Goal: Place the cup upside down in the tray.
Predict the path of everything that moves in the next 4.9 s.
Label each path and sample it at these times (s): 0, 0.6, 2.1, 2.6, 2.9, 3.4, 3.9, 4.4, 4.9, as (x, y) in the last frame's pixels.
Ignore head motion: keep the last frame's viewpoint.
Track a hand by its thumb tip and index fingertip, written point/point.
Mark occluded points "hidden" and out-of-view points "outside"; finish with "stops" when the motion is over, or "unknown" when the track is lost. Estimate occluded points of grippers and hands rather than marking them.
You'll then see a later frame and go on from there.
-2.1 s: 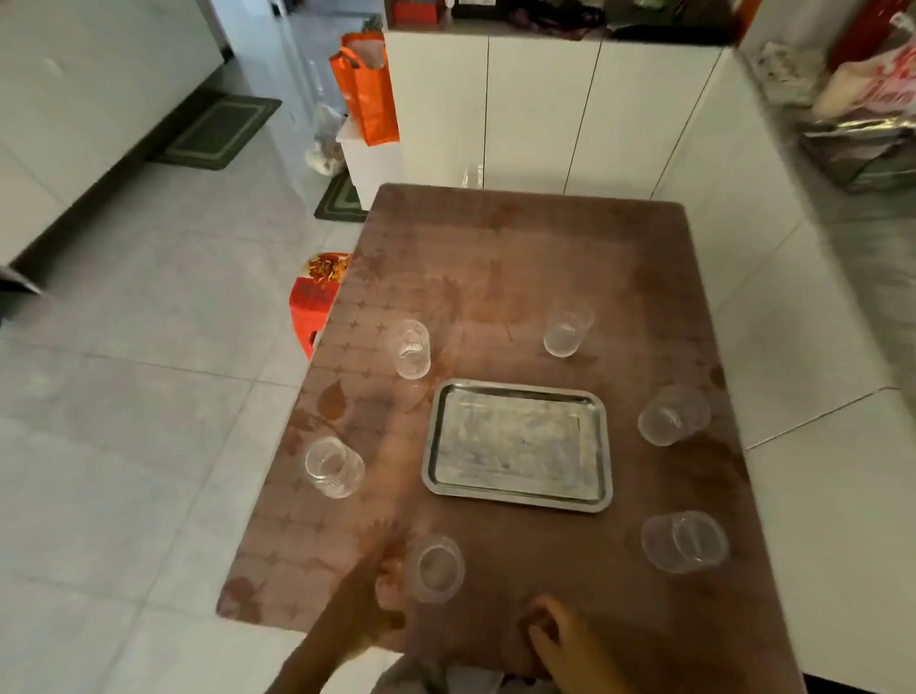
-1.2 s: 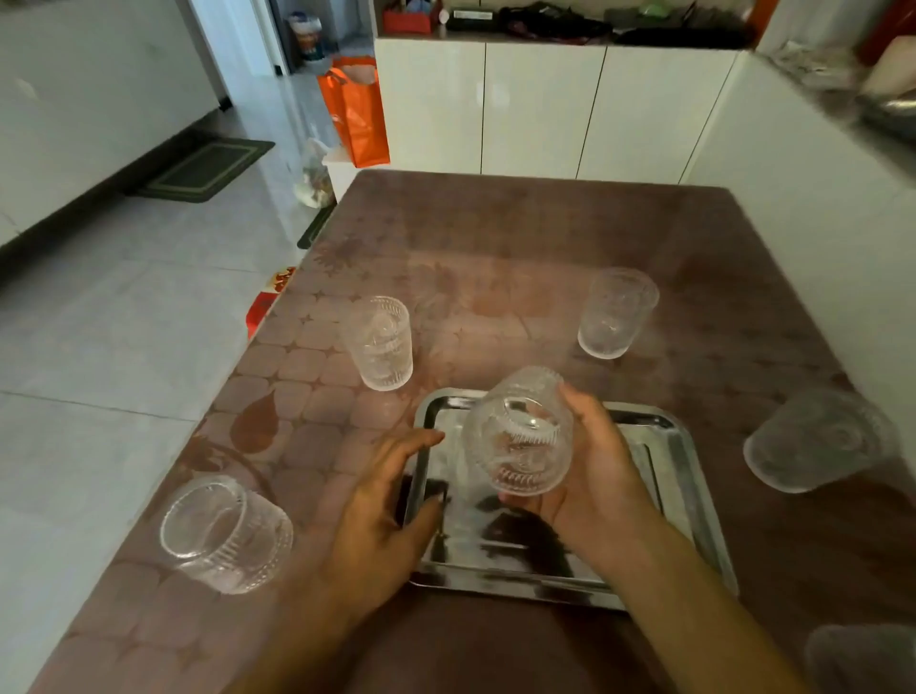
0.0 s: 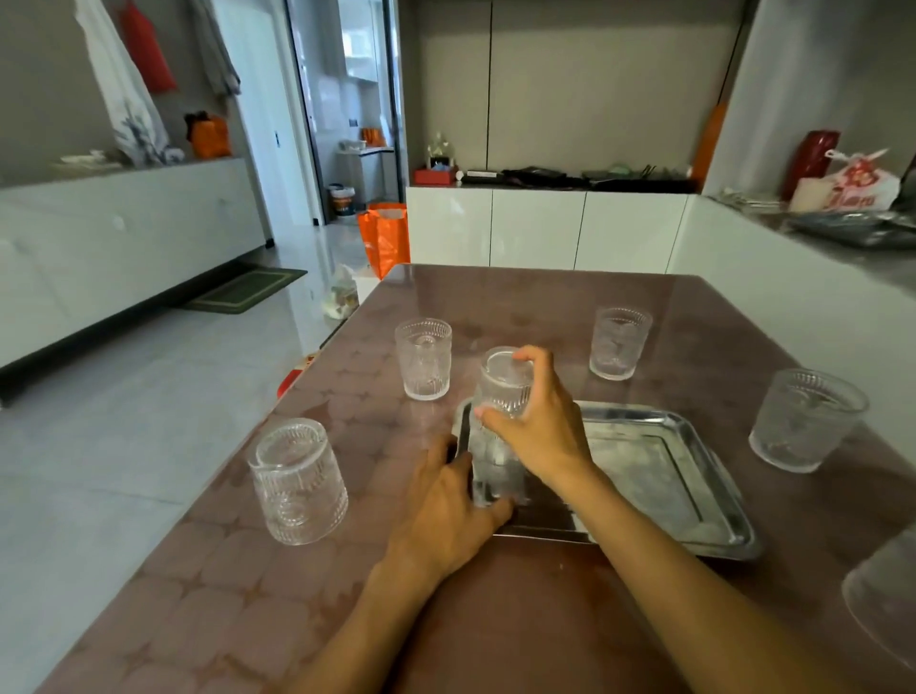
clear ribbed glass cup: (298, 481) (298, 481) (577, 398) (570, 409) stops
clear ribbed glass cup: (886, 597) (886, 597) (886, 597) (886, 597) (886, 597) (886, 597) outside (691, 425) (641, 418)
left hand: (518, 497)/(499, 460) (470, 463)/(462, 424) (468, 445)/(466, 450) (464, 443)/(461, 452) (462, 443)/(457, 455) (467, 441)/(470, 445) (461, 449)/(468, 437) stops
right hand: (478, 412)/(514, 364) (499, 469)/(520, 418) (546, 413)/(588, 367) (541, 429)/(580, 378) (541, 431)/(577, 380) (802, 486)/(881, 415) (867, 618)/outside (638, 456)/(700, 375) (620, 444)/(654, 376)

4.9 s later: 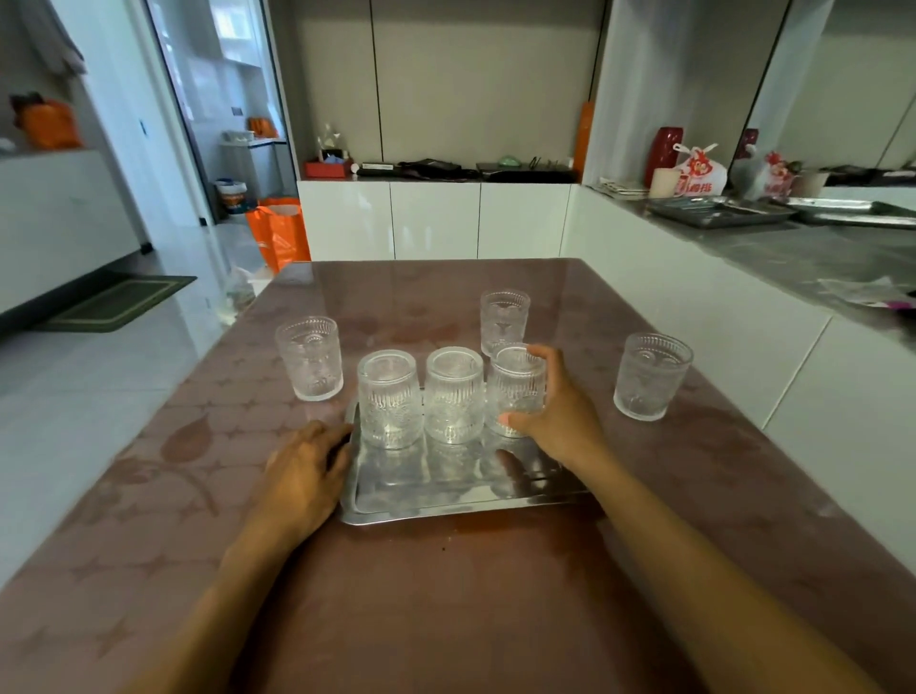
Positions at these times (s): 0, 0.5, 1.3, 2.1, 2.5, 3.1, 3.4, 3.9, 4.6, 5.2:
clear ribbed glass cup: (651, 376) (654, 376) (462, 380) (385, 450) stops
clear ribbed glass cup: (311, 358) (311, 358) (311, 358) (311, 358) (311, 358) (292, 353) (358, 306) (496, 404) (458, 442) (465, 441)
left hand: (353, 442)/(363, 434) (354, 440)/(360, 431) (339, 445)/(362, 428) (340, 445)/(360, 428) (327, 397)/(293, 365) (307, 374)/(278, 369) (372, 351)/(336, 343) (385, 416)/(390, 379) (387, 419)/(394, 410) (335, 433)/(321, 409)
right hand: (502, 418)/(526, 351) (618, 396)/(694, 356) (459, 386)/(490, 332) (361, 463)/(374, 398) (430, 473)/(447, 441) (442, 472)/(453, 438) (481, 365)/(485, 355) (480, 382)/(511, 356) (429, 463)/(460, 398) (536, 322)/(563, 297)

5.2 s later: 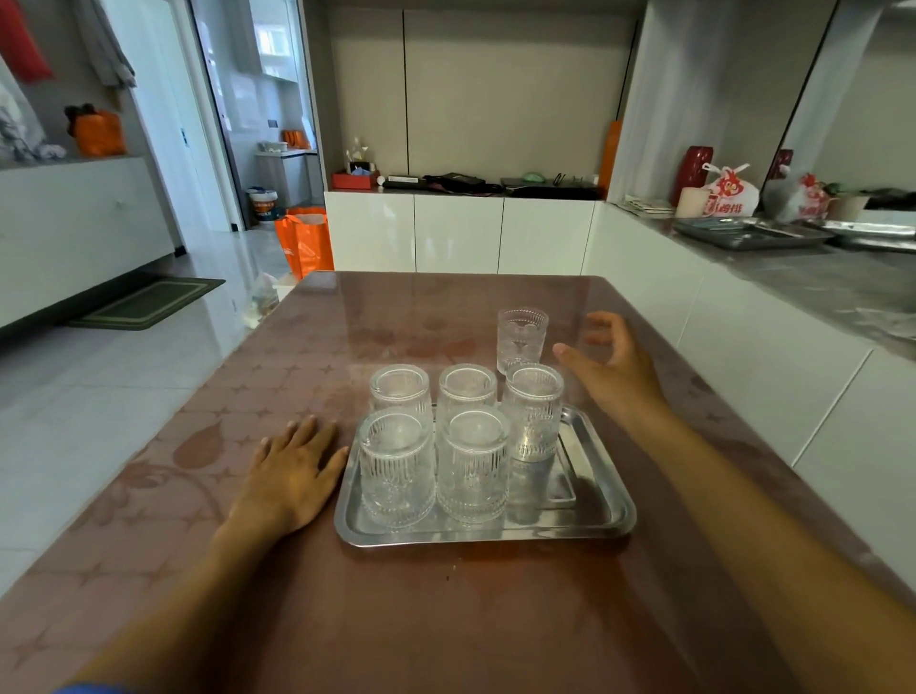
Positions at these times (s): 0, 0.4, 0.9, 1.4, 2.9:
clear ribbed glass cup: (521, 339) (520, 340) (549, 288) (569, 355) (546, 462)
left hand: (344, 447)/(332, 421) (346, 444)/(331, 417) (344, 446)/(330, 419) (339, 453)/(327, 434) (365, 513)/(360, 401)
right hand: (554, 344)/(583, 318) (511, 355)/(544, 303) (538, 279)/(564, 258) (559, 369)/(574, 329) (571, 516)/(573, 387)

